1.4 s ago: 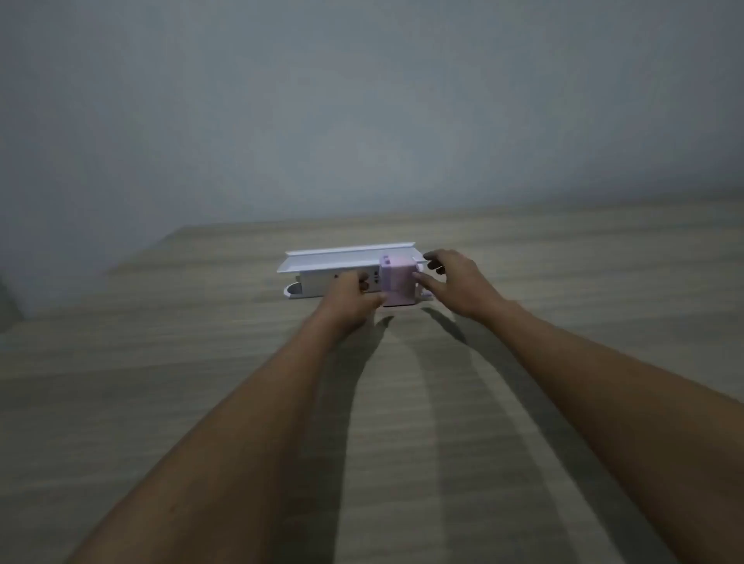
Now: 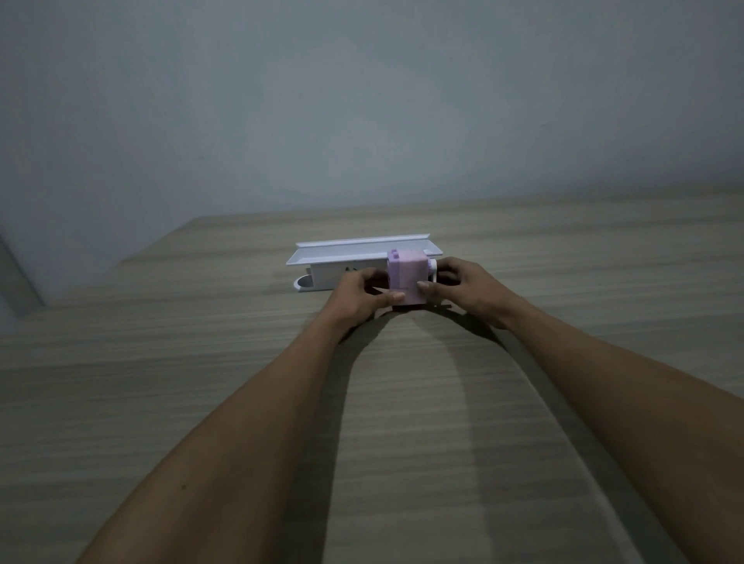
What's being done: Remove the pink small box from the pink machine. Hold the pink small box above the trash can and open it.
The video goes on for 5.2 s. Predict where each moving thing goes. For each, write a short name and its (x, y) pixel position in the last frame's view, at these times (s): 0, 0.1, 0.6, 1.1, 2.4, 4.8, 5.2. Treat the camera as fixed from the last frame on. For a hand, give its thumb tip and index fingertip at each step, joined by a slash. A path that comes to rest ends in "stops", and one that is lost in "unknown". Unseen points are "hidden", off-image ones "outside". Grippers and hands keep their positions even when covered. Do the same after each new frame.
pink pencil sharpener: (408, 277) (404, 274) (401, 353) (405, 363) (416, 370) stops
left hand: (402, 298)/(395, 278) (398, 297)/(393, 277) (390, 390)/(379, 351) (390, 400)/(375, 360) outside outside unknown
right hand: (423, 289)/(423, 273) (422, 287)/(421, 270) (426, 373)/(418, 340) (428, 378)/(421, 345) outside unknown

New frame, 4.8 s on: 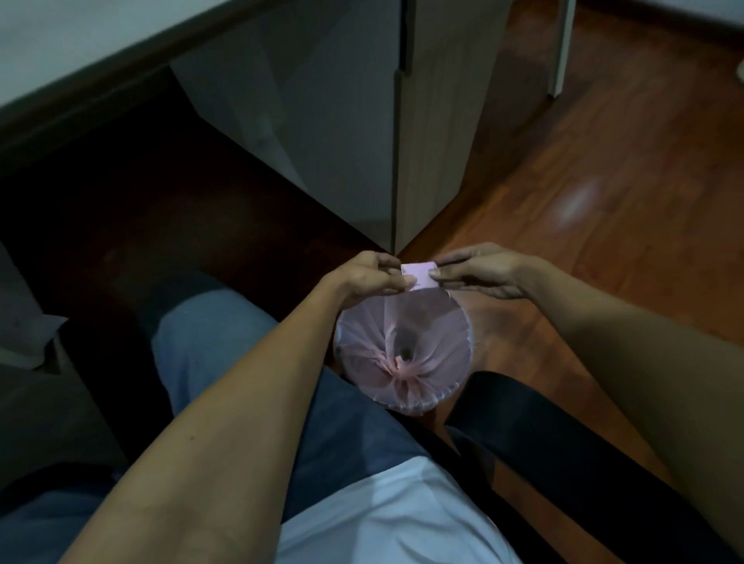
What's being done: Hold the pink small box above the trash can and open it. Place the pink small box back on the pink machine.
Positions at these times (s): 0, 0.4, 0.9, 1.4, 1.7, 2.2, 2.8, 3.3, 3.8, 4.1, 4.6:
small pink shavings box: (420, 276) (407, 195) outside outside outside outside outside hidden hidden hidden hidden
left hand: (412, 284)/(398, 270) (398, 226)/(392, 195) outside outside outside outside outside outside outside outside outside
right hand: (442, 280)/(435, 271) (427, 219)/(421, 190) outside outside outside outside outside outside outside outside outside

